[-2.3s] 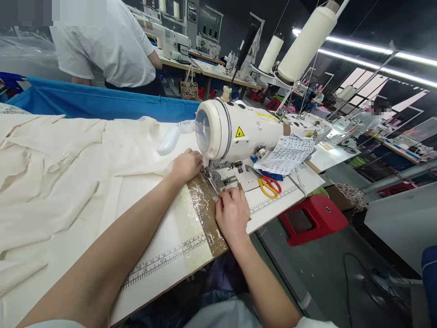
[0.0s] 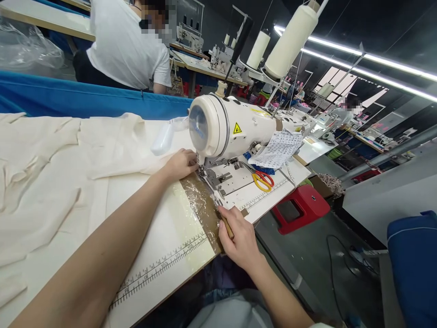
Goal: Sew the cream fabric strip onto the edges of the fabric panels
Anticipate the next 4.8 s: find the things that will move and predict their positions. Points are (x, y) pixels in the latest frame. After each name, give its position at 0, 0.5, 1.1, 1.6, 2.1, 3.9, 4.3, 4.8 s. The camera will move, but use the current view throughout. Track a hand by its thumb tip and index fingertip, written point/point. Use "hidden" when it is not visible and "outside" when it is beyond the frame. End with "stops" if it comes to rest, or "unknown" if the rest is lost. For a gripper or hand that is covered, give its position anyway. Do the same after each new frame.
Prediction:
wooden-handled awl: (226, 225) (220, 209) (219, 205) (219, 204) (258, 245) (235, 182) stops
cream fabric strip: (217, 200) (216, 198) (214, 192) (215, 195) (223, 210) stops
left hand: (197, 166)/(196, 166) (195, 166)/(195, 166) (193, 158)/(196, 159) (191, 156)/(192, 156) (181, 149)/(183, 150) (189, 148)/(184, 136) (185, 148)/(185, 138) (187, 148)/(184, 143)
right hand: (223, 222)/(217, 208) (219, 218)/(214, 205) (218, 220)/(212, 205) (219, 218)/(212, 206) (256, 247)/(248, 233) unknown

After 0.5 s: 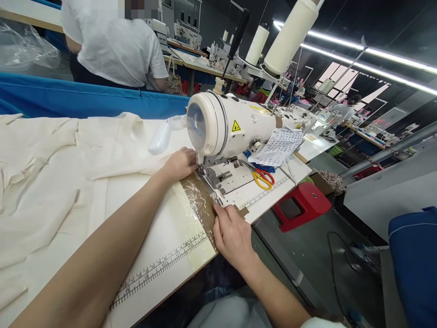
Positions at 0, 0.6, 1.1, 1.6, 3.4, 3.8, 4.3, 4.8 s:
wooden-handled awl: (220, 208) (219, 203) (219, 203) (259, 243) (235, 180) stops
cream fabric strip: (216, 197) (214, 191) (216, 194) (224, 208) (220, 209) stops
left hand: (194, 165)/(195, 165) (192, 157)/(195, 158) (190, 154)/(191, 155) (180, 148)/(182, 149) (188, 147)/(182, 134) (184, 147)/(184, 136) (186, 147)/(182, 141) (182, 143)/(180, 135)
right hand: (219, 217)/(214, 204) (218, 219)/(211, 203) (219, 217)/(212, 205) (256, 245)/(248, 231) unknown

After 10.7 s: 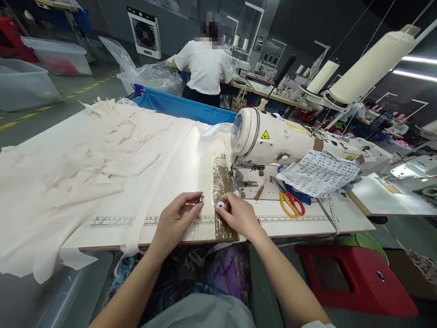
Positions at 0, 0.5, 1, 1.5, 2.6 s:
metal bobbin case: (201, 199) (183, 212) (206, 236) (221, 247) (215, 250)
white thread bobbin: (221, 206) (255, 225) (243, 262) (222, 250) hidden
left hand: (203, 204)/(202, 196) (184, 215)/(181, 205) (204, 228)/(210, 227) (223, 256)/(225, 239) (217, 255)/(219, 246)
right hand: (219, 206)/(220, 204) (257, 225)/(257, 230) (255, 263)/(252, 265) (226, 251)/(226, 258) (232, 250)/(229, 261)

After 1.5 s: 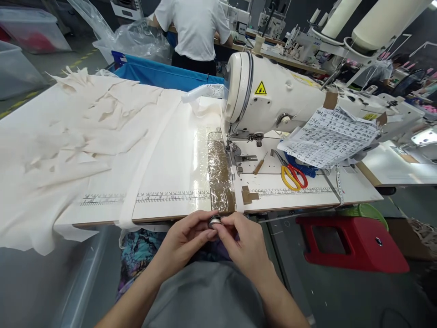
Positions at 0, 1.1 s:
left hand: (215, 228)/(219, 213) (209, 227)/(212, 219)

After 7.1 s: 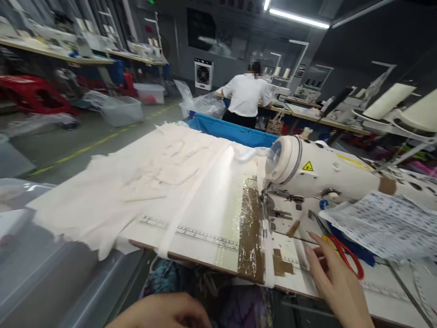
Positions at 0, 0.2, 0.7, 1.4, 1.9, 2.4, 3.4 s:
wooden-handled awl: (294, 228) (291, 228) (301, 245) (257, 273) (316, 327) outside (317, 296)
cream fabric panel: hidden hidden (120, 183) (141, 196) outside outside (248, 290)
left hand: outside (159, 280)/(179, 270) (135, 154)/(135, 163) (150, 151)/(161, 145) (283, 324)/(250, 319) outside (264, 286)/(239, 282)
right hand: (308, 247)/(306, 235) (286, 222)/(287, 223) (305, 251)/(299, 243) (241, 276)/(220, 278) (287, 325)/(269, 270) outside (309, 295)/(300, 281)

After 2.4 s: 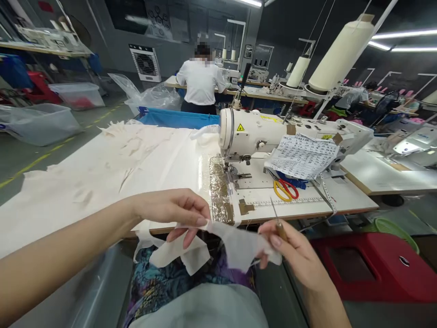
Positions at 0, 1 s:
wooden-handled awl: (281, 230) (267, 214)
cream fabric panel: (215, 239) (220, 226)
left hand: (212, 229)/(205, 240) (228, 217)/(212, 223)
right hand: (268, 235)/(258, 236) (263, 216)/(258, 211)

